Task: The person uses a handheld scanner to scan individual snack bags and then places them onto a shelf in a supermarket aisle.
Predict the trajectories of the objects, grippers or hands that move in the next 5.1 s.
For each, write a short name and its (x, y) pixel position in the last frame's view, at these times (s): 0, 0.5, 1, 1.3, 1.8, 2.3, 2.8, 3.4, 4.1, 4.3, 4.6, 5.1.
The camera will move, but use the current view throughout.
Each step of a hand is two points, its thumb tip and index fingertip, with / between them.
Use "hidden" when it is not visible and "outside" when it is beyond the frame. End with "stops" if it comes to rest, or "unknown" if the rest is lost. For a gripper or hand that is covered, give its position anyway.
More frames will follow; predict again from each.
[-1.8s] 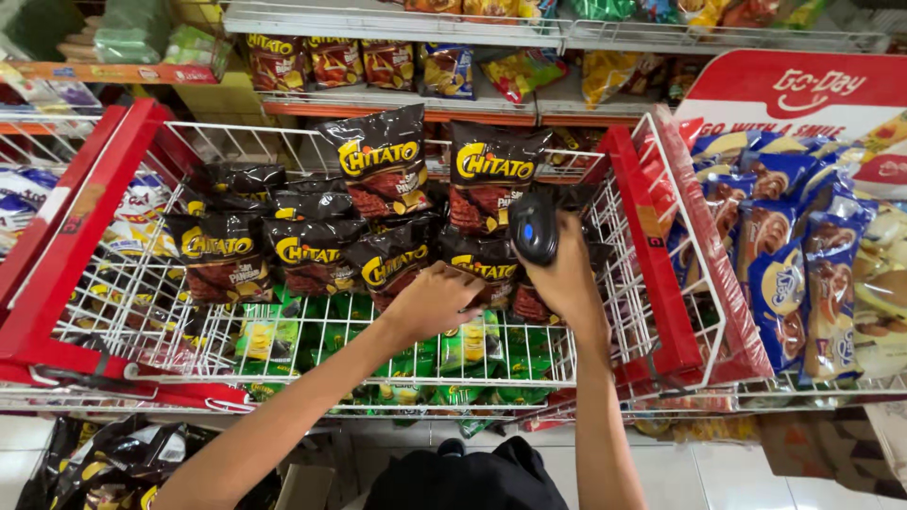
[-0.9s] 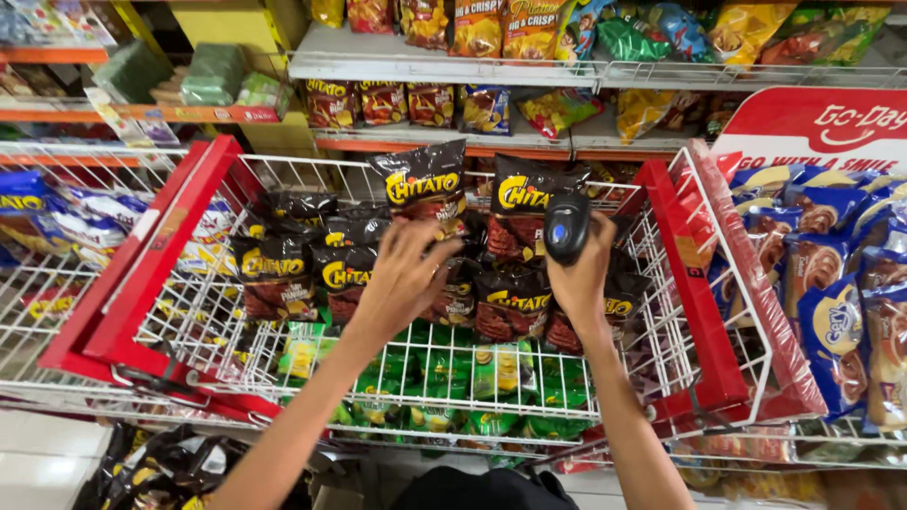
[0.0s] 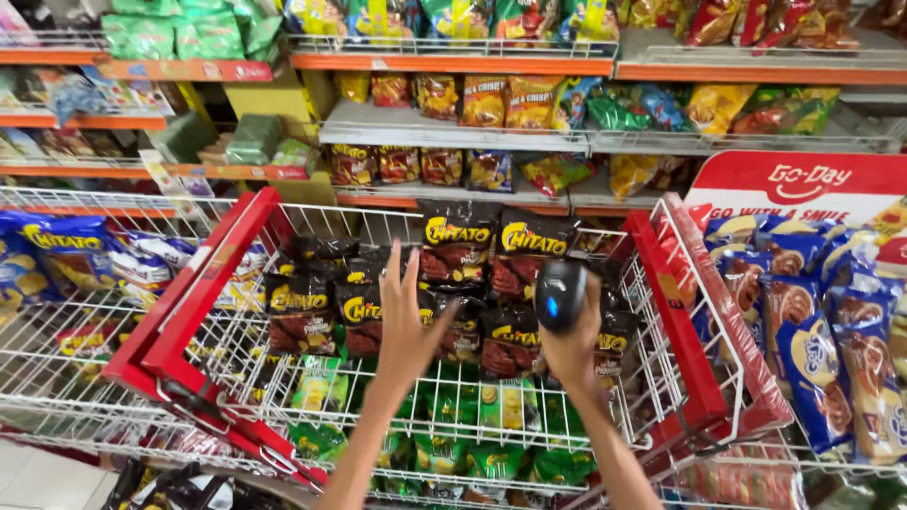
black handheld barcode scanner: (560, 295) outside outside outside outside outside outside outside (522, 468) (419, 345) (301, 260) (317, 232)
dark brown Chitato chip bag: hidden hidden outside outside outside outside outside outside outside (384, 422) (318, 312) (321, 314)
left hand: (456, 302)/(412, 250) outside outside outside outside outside/(271, 479) (356, 504)/(368, 492) (477, 506)/(479, 497) (410, 497)/(452, 499) (288, 441)/(338, 411) (278, 365)/(248, 340) (345, 345)/(331, 352)
right hand: (537, 299)/(552, 278) outside outside outside outside outside outside outside outside/(483, 472) (378, 395)/(402, 357) (287, 294)/(304, 253) (307, 262)/(313, 239)

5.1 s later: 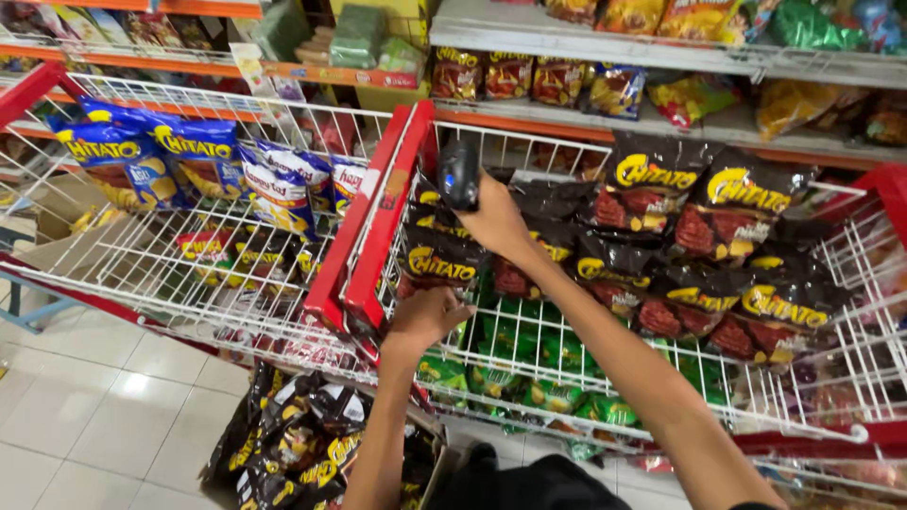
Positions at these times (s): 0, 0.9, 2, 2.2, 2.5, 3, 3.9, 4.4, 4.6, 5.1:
black handheld barcode scanner: (458, 173) (470, 219) outside (440, 507) (411, 501) (457, 443) (685, 486) outside outside outside
dark brown Chitato chip bag: (441, 265) (446, 266) hidden hidden hidden (431, 249) stops
dark brown Chitato chip bag: hidden hidden (331, 485) (331, 485) (341, 491) outside outside (693, 503) (687, 491) (665, 502)
left hand: (472, 305)/(452, 309) (461, 300)/(467, 274) (399, 502)/(365, 488) (395, 507)/(351, 490) outside/(350, 496) outside outside/(561, 456) outside/(648, 448) (699, 509)/(662, 450) (645, 469)/(638, 462)
right hand: (444, 209)/(452, 181) (478, 240)/(477, 221) outside (472, 490)/(443, 490) (439, 489)/(409, 487) (454, 482)/(453, 458) (647, 509)/(647, 494) outside outside outside

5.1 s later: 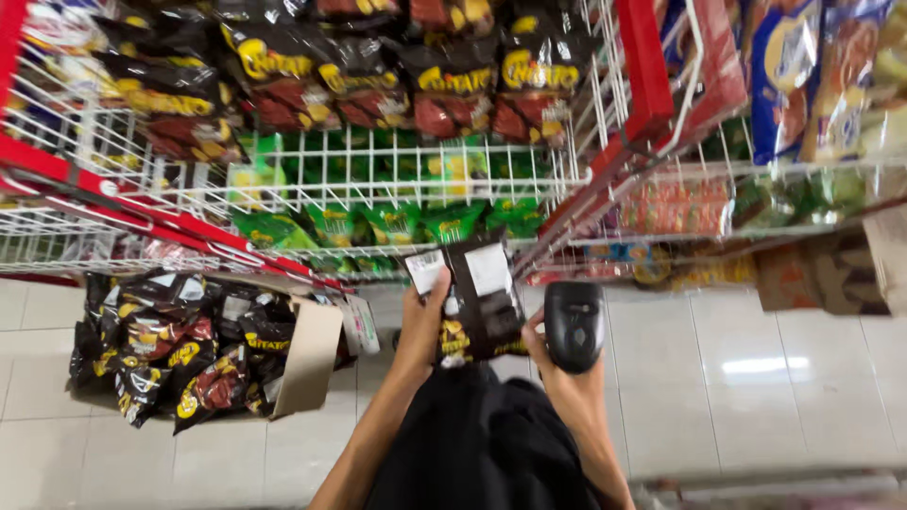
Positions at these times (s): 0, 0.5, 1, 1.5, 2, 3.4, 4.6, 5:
black handheld barcode scanner: (572, 324) (512, 336) (509, 129) (334, 34) (323, 61) (255, 354) (332, 289) (415, 265)
dark brown Chitato chip bag: (469, 300) (445, 295) (365, 162) (285, 95) (293, 107) (296, 144) stops
dark brown Chitato chip bag: (213, 388) (213, 388) (213, 388) (213, 388) (213, 388) (213, 388) (262, 373) (332, 293)
left hand: (449, 278)/(456, 277) (422, 252)/(455, 257) (320, 219)/(247, 178) (307, 135)/(293, 136) (319, 149)/(327, 146) (232, 360)/(221, 357) (216, 418)/(213, 387) (327, 343)/(314, 308)
right hand: (522, 335)/(533, 326) (475, 351)/(494, 281) (437, 146)/(460, 127) (309, 56)/(326, 47) (316, 77)/(331, 26) (260, 372)/(255, 348) (325, 334)/(326, 313) (368, 296)/(393, 275)

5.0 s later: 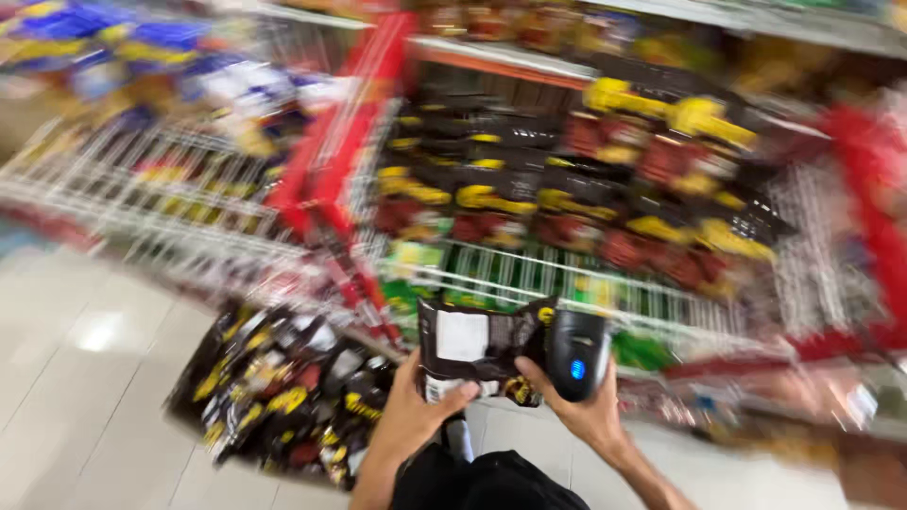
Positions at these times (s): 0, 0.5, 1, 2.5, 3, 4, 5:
black handheld barcode scanner: (577, 354) (697, 463) (551, 391) (351, 338) (350, 351) (452, 447) (710, 480)
dark brown Chitato chip bag: (482, 350) (613, 395) (483, 372) (224, 374) (228, 375) (382, 353) (576, 440)
left hand: (469, 395)/(452, 355) (580, 411)/(557, 337) (431, 375)/(403, 346) (196, 411)/(162, 354) (204, 412)/(169, 351) (390, 395)/(368, 313) (527, 442)/(546, 360)
right hand: (526, 367)/(548, 355) (671, 448)/(676, 419) (526, 408)/(526, 386) (313, 363)/(327, 329) (320, 376)/(331, 348) (444, 473)/(455, 444) (657, 457)/(696, 410)

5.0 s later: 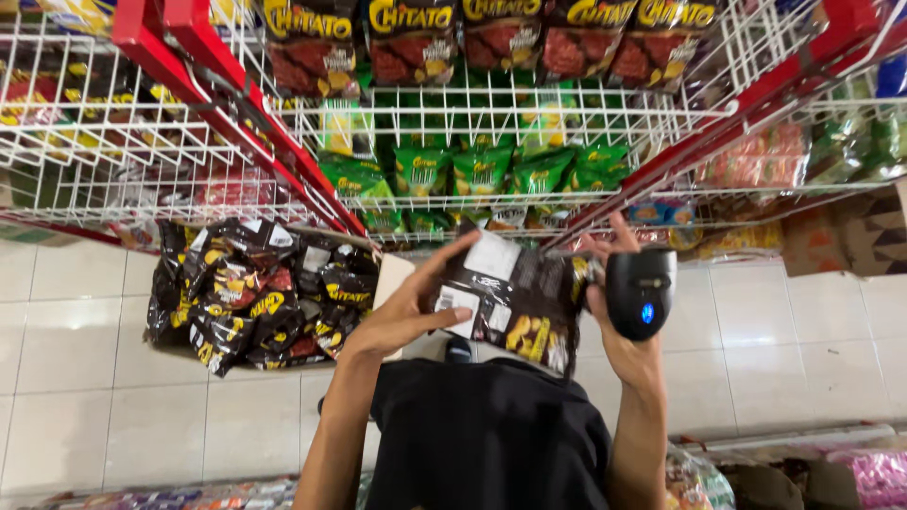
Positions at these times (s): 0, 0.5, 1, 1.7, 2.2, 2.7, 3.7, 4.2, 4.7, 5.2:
black handheld barcode scanner: (639, 292) (676, 208) outside outside (557, 171) (559, 41) outside (491, 243) (336, 299) (270, 312)
dark brown Chitato chip bag: (513, 297) (578, 196) outside outside (581, 38) (533, 63) (535, 20) (531, 24) hidden hidden
left hand: (470, 315)/(472, 234) (492, 177)/(529, 194) (511, 11)/outside (524, 42)/(512, 36) (426, 261)/(428, 247) (530, 148)/(536, 129) (554, 59)/(549, 36) (431, 321)/(426, 297) (250, 331)/(203, 321) (225, 330)/(218, 325)
right hand: (589, 288)/(620, 234) (607, 208)/(629, 178) (540, 12)/outside (541, 21)/outside (543, 164)/(607, 132) (588, 65)/(584, 19) (580, 8)/outside (477, 256)/(484, 260) (334, 325)/(343, 316) (256, 331)/(270, 321)

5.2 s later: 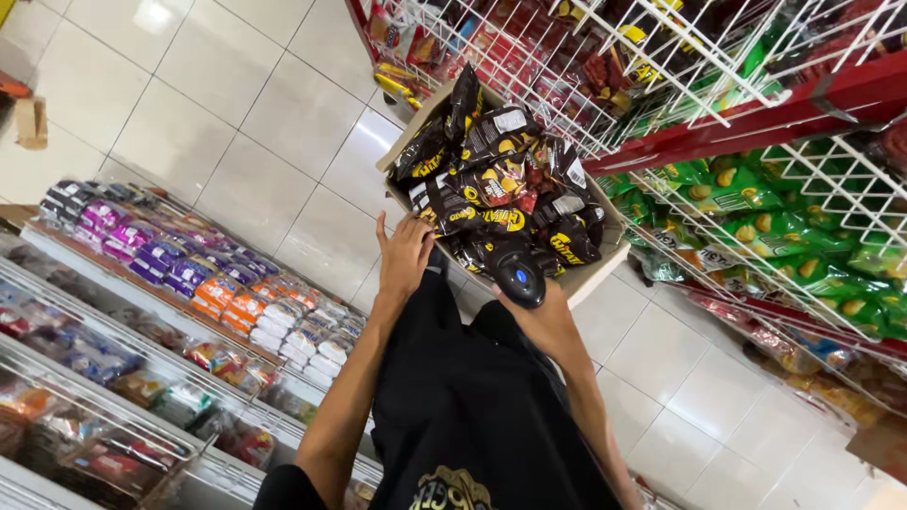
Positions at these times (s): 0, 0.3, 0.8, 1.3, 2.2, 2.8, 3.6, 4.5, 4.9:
black handheld barcode scanner: (517, 278) (535, 261) (509, 227) (463, 247) (592, 327) (647, 418) (592, 390) outside outside
dark brown Chitato chip bag: (475, 217) (451, 207) (438, 254) (390, 264) (515, 298) (613, 318) (587, 269) (756, 466) outside
left hand: (434, 235)/(430, 227) (400, 217)/(398, 205) (376, 232)/(370, 234) (298, 229)/(327, 233) (501, 262)/(501, 254) (561, 395)/(601, 326) (578, 273)/(582, 266) (750, 444)/(752, 434) outside
right hand: (500, 290)/(507, 280) (507, 278)/(516, 282) (455, 274)/(484, 214) (421, 277)/(443, 246) (537, 326)/(563, 306) (612, 377)/(632, 372) (564, 388)/(559, 407) outside outside

